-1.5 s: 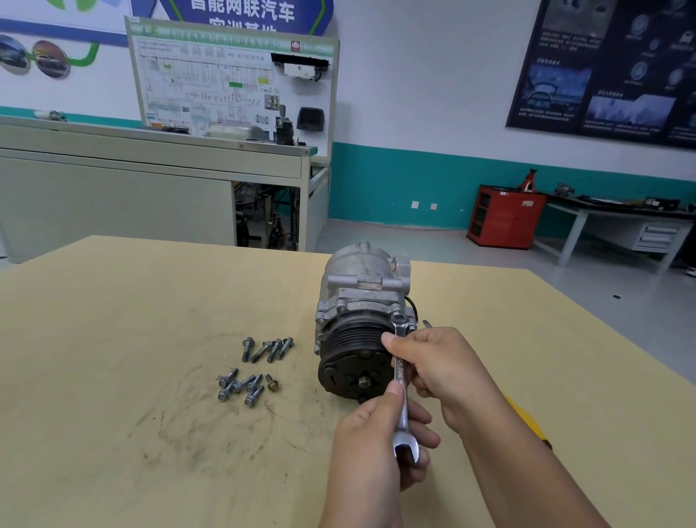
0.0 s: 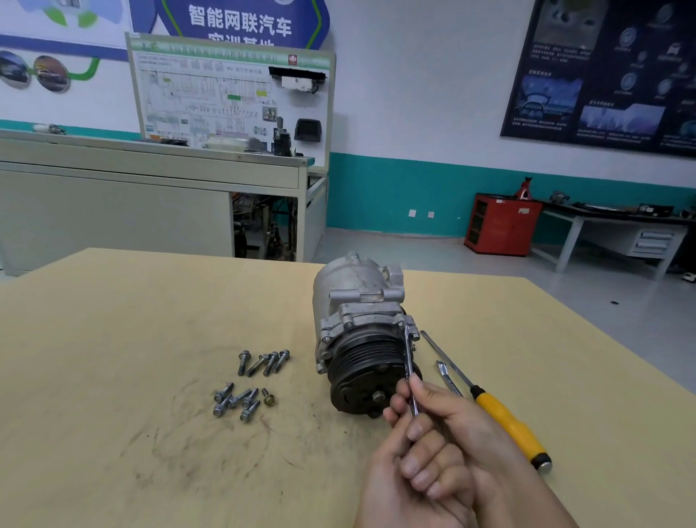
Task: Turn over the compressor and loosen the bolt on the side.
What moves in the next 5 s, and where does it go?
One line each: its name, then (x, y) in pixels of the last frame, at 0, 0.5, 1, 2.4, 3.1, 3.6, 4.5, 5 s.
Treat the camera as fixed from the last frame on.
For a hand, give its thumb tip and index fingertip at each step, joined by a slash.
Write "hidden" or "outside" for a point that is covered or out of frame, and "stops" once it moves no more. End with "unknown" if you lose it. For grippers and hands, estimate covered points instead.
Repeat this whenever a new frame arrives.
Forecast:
silver open-end wrench: (412, 392) (435, 408) (449, 394) (443, 396) (429, 402) (443, 400) (453, 397) (430, 401)
right hand: (401, 379)/(400, 397) (412, 381)/(422, 413) (425, 373)/(437, 397) (445, 420)/(441, 444) (429, 438)/(419, 467) (441, 434)/(465, 474) (467, 421)/(470, 453) (410, 440)/(437, 469)

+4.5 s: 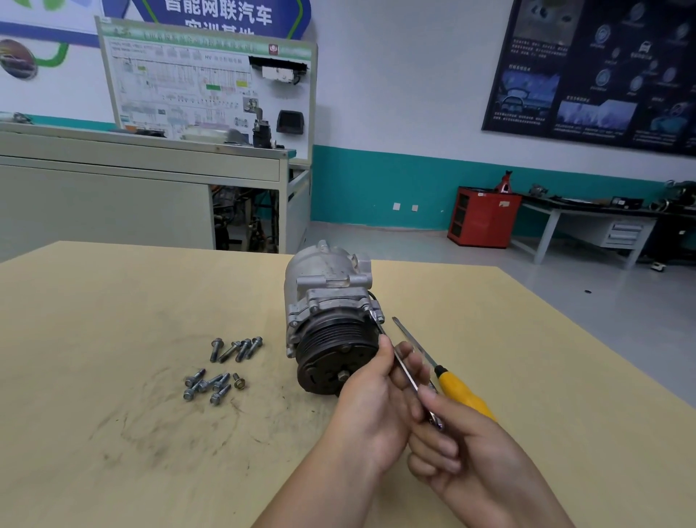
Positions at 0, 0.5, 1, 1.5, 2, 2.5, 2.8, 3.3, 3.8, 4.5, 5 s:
silver open-end wrench: (406, 371) (386, 377) (396, 381) (401, 379) (397, 373) (414, 374) (401, 377) (396, 378) (386, 378) (410, 369) (417, 371)
left hand: (391, 332)/(415, 349) (381, 336)/(400, 358) (381, 342)/(400, 364) (382, 336)/(407, 365) (380, 335)/(402, 362) (389, 328)/(416, 345) (389, 334)/(400, 351) (382, 323)/(393, 352) (389, 342)/(403, 352) (397, 343)/(418, 357) (412, 332)/(432, 350)
right hand: (414, 391)/(416, 419) (365, 412)/(389, 436) (387, 425)/(406, 444) (399, 415)/(403, 422) (412, 406)/(424, 444) (418, 404)/(419, 393) (391, 424)/(412, 445) (395, 411)/(410, 466) (374, 435)/(380, 445) (427, 413)/(414, 417) (431, 417)/(418, 386)

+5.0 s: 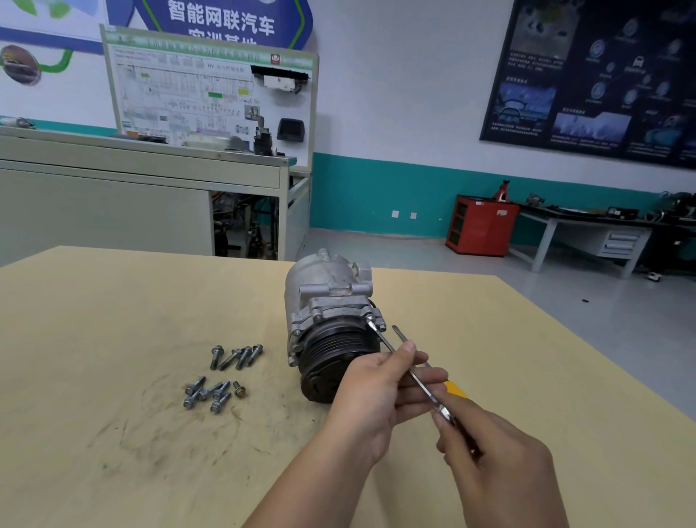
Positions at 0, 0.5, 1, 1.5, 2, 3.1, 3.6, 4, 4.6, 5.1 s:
silver open-end wrench: (419, 381) (391, 380) (399, 385) (406, 376) (416, 375) (422, 373) (422, 377) (422, 378) (420, 382) (416, 380)
left hand: (414, 341)/(433, 360) (389, 346)/(424, 360) (406, 357)/(417, 376) (402, 352)/(429, 363) (410, 352)/(436, 366) (416, 349)/(440, 368) (416, 352)/(438, 370) (419, 357)/(438, 373) (419, 347)/(433, 376) (415, 346)/(428, 377)
right hand: (433, 427)/(420, 396) (385, 441)/(383, 453) (396, 456)/(378, 444) (413, 428)/(401, 451) (437, 418)/(425, 443) (450, 411)/(436, 434) (447, 411)/(428, 426) (448, 412)/(432, 418) unknown

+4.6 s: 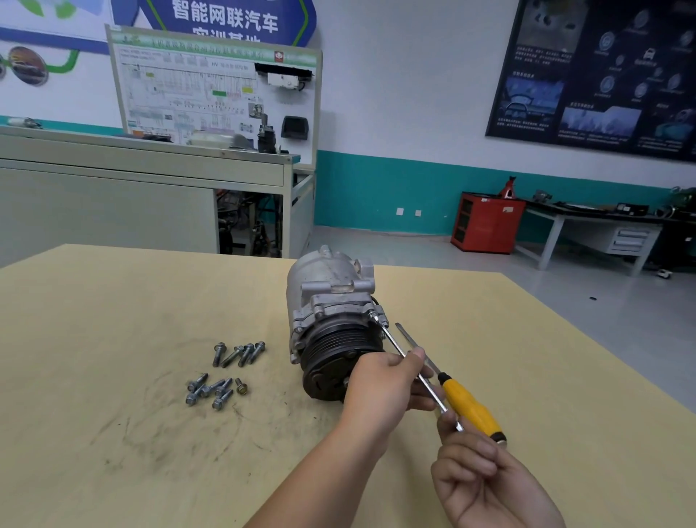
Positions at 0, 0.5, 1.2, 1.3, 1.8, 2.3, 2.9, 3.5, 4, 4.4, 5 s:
silver open-end wrench: (422, 380) (418, 378) (415, 379) (418, 379) (417, 379) (415, 380) (421, 378) (422, 388) (319, 385) (254, 411) (174, 425)
silver flange bolt: (373, 316) (373, 316) (373, 316) (373, 316) (373, 316) (373, 316) (373, 316) (373, 316) (373, 316) (368, 311) (229, 381)
left hand: (421, 345)/(436, 374) (417, 344)/(430, 375) (414, 350)/(432, 381) (420, 347)/(436, 380) (416, 345)/(431, 376) (407, 348)/(431, 376) (407, 344)/(428, 370) (409, 348)/(441, 372) (310, 347)/(338, 371) (245, 372)/(273, 395) (167, 395)/(187, 407)

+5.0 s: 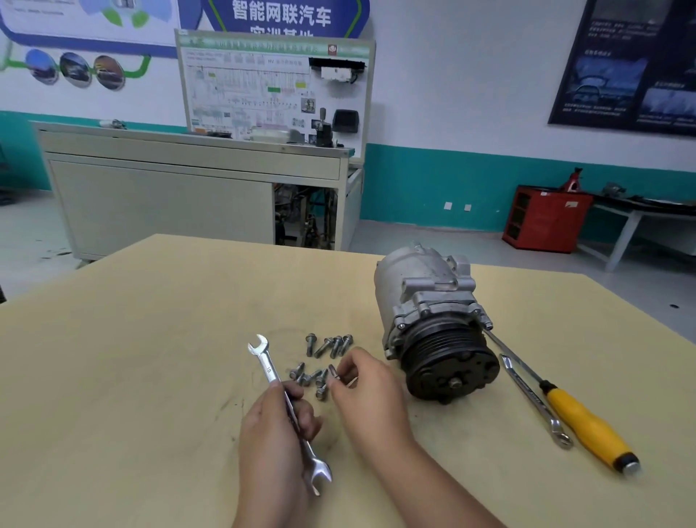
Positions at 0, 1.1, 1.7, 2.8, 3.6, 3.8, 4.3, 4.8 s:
silver open-end wrench: (289, 412) (377, 398) (541, 385) (528, 370) (552, 343) (562, 329) (551, 337) (537, 360)
left hand: (280, 382)/(301, 395) (371, 369)/(400, 406) (475, 373)/(449, 282) (446, 365)/(419, 282) stops
right hand: (326, 374)/(336, 374) (365, 358)/(352, 376) (527, 344)/(514, 372) (506, 350)/(513, 375) (491, 325)/(513, 347) (488, 321)/(525, 341) (512, 325)/(526, 351) (493, 343)/(503, 360)

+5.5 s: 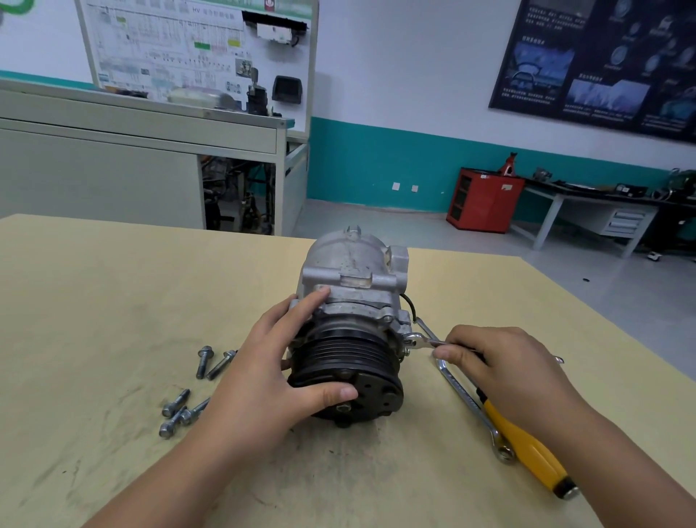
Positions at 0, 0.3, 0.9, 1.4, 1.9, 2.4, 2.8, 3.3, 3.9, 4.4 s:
silver open-end wrench: (483, 351) (489, 344) (504, 334) (494, 404) (438, 457) (423, 451) (416, 446) (425, 447) (421, 434) (411, 431)
left hand: (371, 403)/(332, 282) (366, 403)/(334, 286) (356, 404)/(333, 283) (352, 398)/(334, 286) (382, 405)/(359, 412) (434, 471)/outside (430, 470)/(448, 520) (434, 467)/(437, 522) (426, 437)/(428, 489) (405, 422)/(444, 500)
right hand: (428, 340)/(437, 352) (420, 334)/(445, 349) (419, 336)/(460, 343) (468, 361)/(457, 387) (418, 396)/(405, 410) (405, 387)/(391, 400) (404, 383)/(393, 401) (406, 380)/(400, 403) (399, 366)/(398, 396) (399, 365)/(390, 396)

